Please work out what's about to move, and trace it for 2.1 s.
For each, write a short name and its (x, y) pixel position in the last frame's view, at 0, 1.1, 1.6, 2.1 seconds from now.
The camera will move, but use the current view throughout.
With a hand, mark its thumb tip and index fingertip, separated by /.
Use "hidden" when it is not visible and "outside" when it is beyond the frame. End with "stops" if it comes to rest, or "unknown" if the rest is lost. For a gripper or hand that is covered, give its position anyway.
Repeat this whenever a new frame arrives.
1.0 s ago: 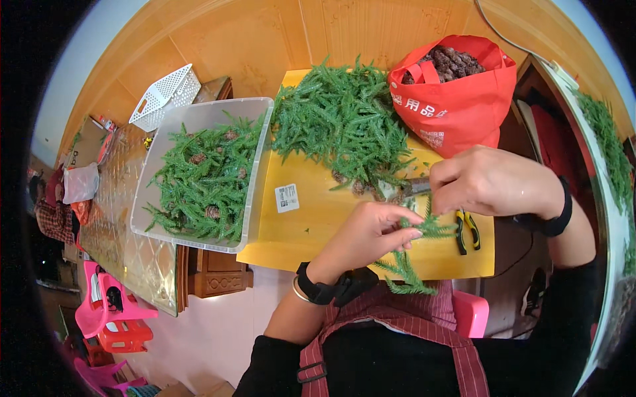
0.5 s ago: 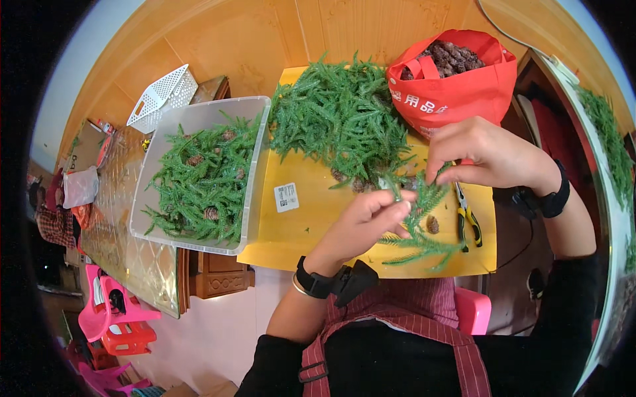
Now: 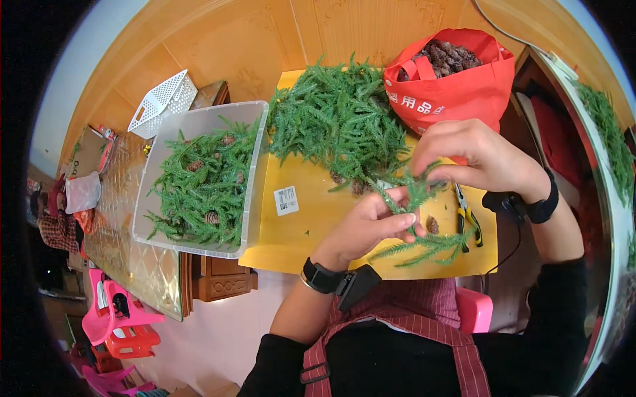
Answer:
green artificial pine sprigs: (417, 220) (403, 205) stops
left hand: (416, 217)/(425, 196) (375, 184)/(384, 170) (364, 171)/(379, 170) (369, 182)/(369, 177)
right hand: (437, 182)/(424, 167) (442, 203)/(436, 193) (447, 203)/(443, 194) (456, 195)/(450, 177)

